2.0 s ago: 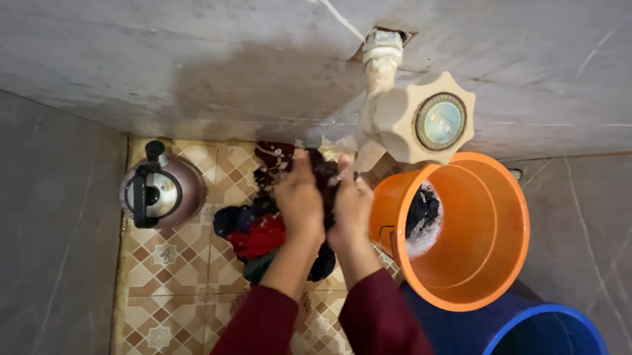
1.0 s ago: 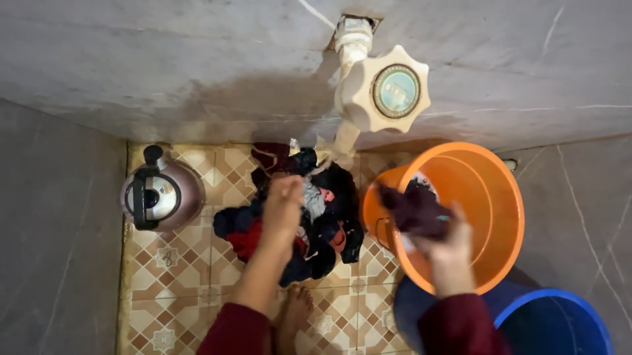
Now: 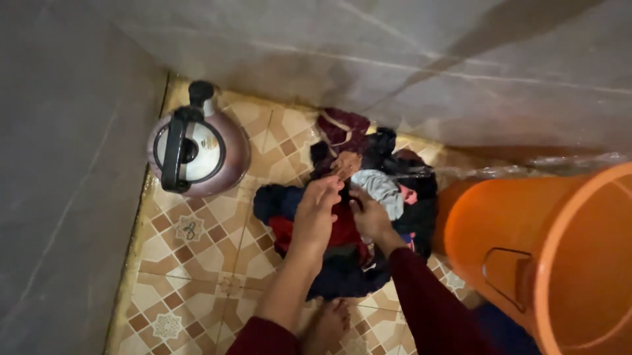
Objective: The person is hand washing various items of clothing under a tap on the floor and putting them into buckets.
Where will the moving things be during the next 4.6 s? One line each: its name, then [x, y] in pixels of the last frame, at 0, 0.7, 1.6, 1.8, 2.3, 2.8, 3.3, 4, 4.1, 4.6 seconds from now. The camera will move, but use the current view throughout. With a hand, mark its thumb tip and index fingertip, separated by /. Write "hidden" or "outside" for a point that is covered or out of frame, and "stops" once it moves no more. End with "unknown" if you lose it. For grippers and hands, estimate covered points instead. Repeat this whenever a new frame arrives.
black garment: [357, 205] [399, 229] [582, 237] [561, 266] outside outside [561, 279] [590, 257] [557, 263] [536, 247]
left hand: [333, 184]/[337, 180] [348, 205]/[351, 201] outside/[609, 192] unknown
right hand: [352, 202]/[352, 191] [424, 210]/[411, 210] outside/[612, 182] [602, 279]/[503, 278] outside outside outside/[589, 177] outside outside [611, 167]/[555, 208]

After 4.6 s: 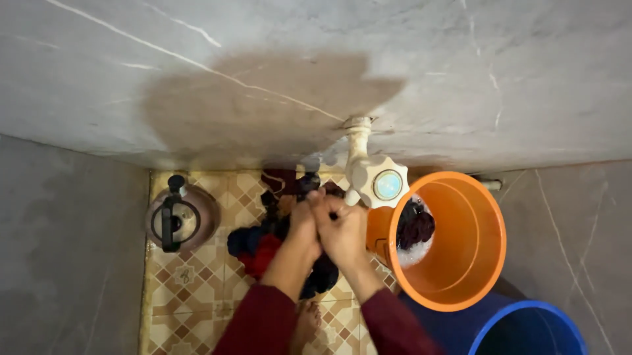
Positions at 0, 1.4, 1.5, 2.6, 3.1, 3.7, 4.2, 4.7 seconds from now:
black garment: [332, 213] [334, 212] [336, 211] [337, 227] [345, 206] [341, 198] [341, 194] [339, 207]
left hand: [321, 194]/[333, 199] [319, 180]/[331, 193] [324, 184]/[331, 192] [324, 189]/[338, 193] [321, 176]/[331, 181] [309, 181]/[305, 187] [315, 183]/[321, 178] [317, 194]/[317, 182]
right hand: [324, 192]/[324, 202] [362, 176]/[360, 171] [367, 174]/[360, 171] [332, 185]/[330, 189] [359, 170]/[352, 172] [365, 173]/[358, 166] [347, 230]/[345, 214] [340, 230]/[347, 220]

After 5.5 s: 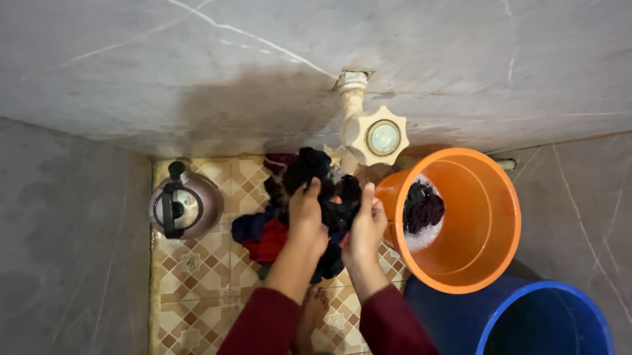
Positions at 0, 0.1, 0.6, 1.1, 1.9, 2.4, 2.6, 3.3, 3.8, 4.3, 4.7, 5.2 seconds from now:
black garment: [326, 189] [337, 190] [322, 167] [334, 166] [436, 204] [412, 186] [412, 186] hidden hidden hidden hidden hidden
light brown garment: [290, 179] [290, 179] [290, 179] [290, 179] [290, 179] [290, 179] [290, 179] [287, 179] [233, 172] [247, 158] [254, 153] [252, 139]
left hand: [317, 178]/[326, 175] [320, 178]/[328, 179] [301, 169]/[301, 162] [300, 162]/[312, 169] [296, 179]/[296, 177] [282, 178]/[284, 173] [278, 189]/[280, 180] [263, 226]/[266, 219] [280, 196]/[284, 191] [280, 159]/[285, 162] [264, 140]/[258, 136] [250, 124]/[270, 132]
right hand: [369, 188]/[358, 198] [369, 174]/[358, 183] [331, 180]/[323, 179] [321, 167]/[320, 168] [462, 216]/[442, 208] [380, 192]/[371, 190] [332, 220]/[329, 216] [315, 191]/[311, 179] [312, 180]/[311, 178] [338, 167]/[338, 165] [348, 148]/[351, 150] [357, 153]/[364, 156]

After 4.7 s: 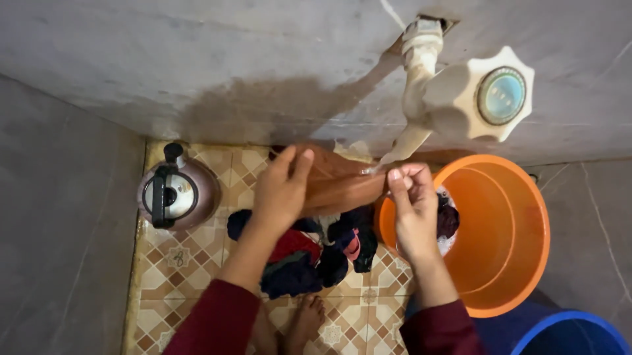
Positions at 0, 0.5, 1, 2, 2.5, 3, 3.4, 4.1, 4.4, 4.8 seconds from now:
light brown garment: [338, 184] [337, 169] [356, 158] [371, 160] [359, 169] [352, 184] [360, 165] [370, 171] [363, 180] [353, 179]
left hand: [309, 154]/[297, 147] [296, 136]/[309, 144] [304, 108]/[338, 126] [341, 196]/[322, 180] [291, 174]/[290, 166] [276, 151]/[279, 141] [318, 167]/[299, 150] [341, 185]/[343, 189] [339, 193]/[323, 197] [334, 194]/[335, 199]
right hand: [393, 175]/[395, 177] [400, 181]/[406, 185] [367, 214]/[377, 201] [419, 156]/[391, 143] [432, 175]/[419, 162] [481, 169]/[407, 168] [468, 156]/[404, 141] [456, 160]/[432, 158] [435, 169]/[409, 158] [438, 164]/[402, 161]

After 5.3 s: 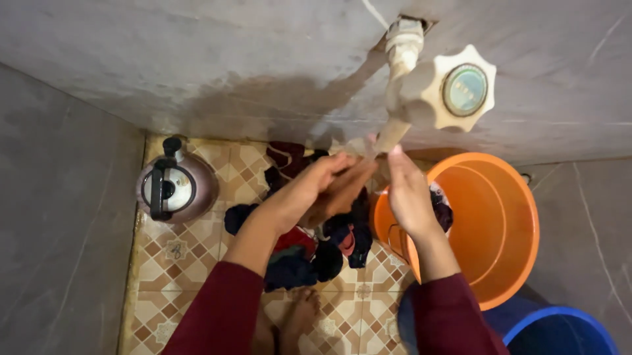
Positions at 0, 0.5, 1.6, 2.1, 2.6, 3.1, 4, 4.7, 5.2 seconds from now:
light brown garment: [346, 187] [370, 185] [339, 168] [339, 174] [351, 180] [369, 210] [363, 195] [357, 198] [341, 183]
left hand: [339, 154]/[364, 164] [322, 183]/[321, 177] [316, 154]/[312, 158] [310, 163]/[342, 149] [314, 167]/[345, 154] [347, 188]/[364, 181] [357, 176]/[366, 198] [338, 185]/[341, 200] [316, 182]/[336, 174]
right hand: [388, 153]/[379, 155] [417, 154]/[392, 152] [370, 196]/[371, 186] [353, 220]/[364, 204] [398, 213]/[395, 208] [400, 140]/[366, 142] [366, 171]/[358, 195] [383, 162]/[380, 172] [351, 226]/[347, 209]

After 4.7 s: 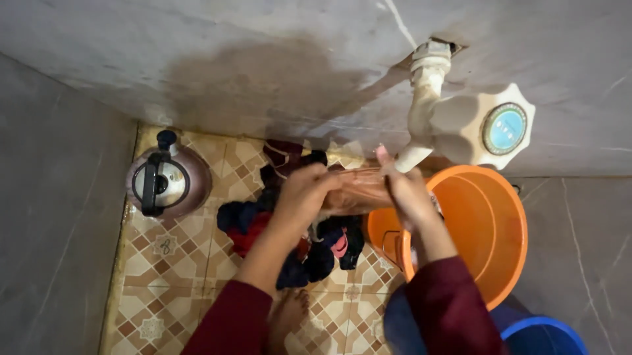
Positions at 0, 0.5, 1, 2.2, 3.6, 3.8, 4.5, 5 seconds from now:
light brown garment: [355, 190] [341, 174] [353, 191] [347, 192] [348, 171] [347, 170] [454, 201] hidden
left hand: [339, 176]/[340, 192] [314, 171]/[335, 163] [322, 181]/[351, 174] [340, 170]/[350, 191] [322, 160]/[335, 166] [317, 160]/[328, 167] [309, 180]/[306, 177] [306, 181]/[302, 178]
right hand: [384, 154]/[380, 165] [351, 219]/[348, 202] [391, 209]/[383, 207] [354, 174]/[351, 199] [363, 157]/[354, 159] [364, 151]/[356, 156] [479, 214]/[469, 210] [405, 180]/[396, 178]

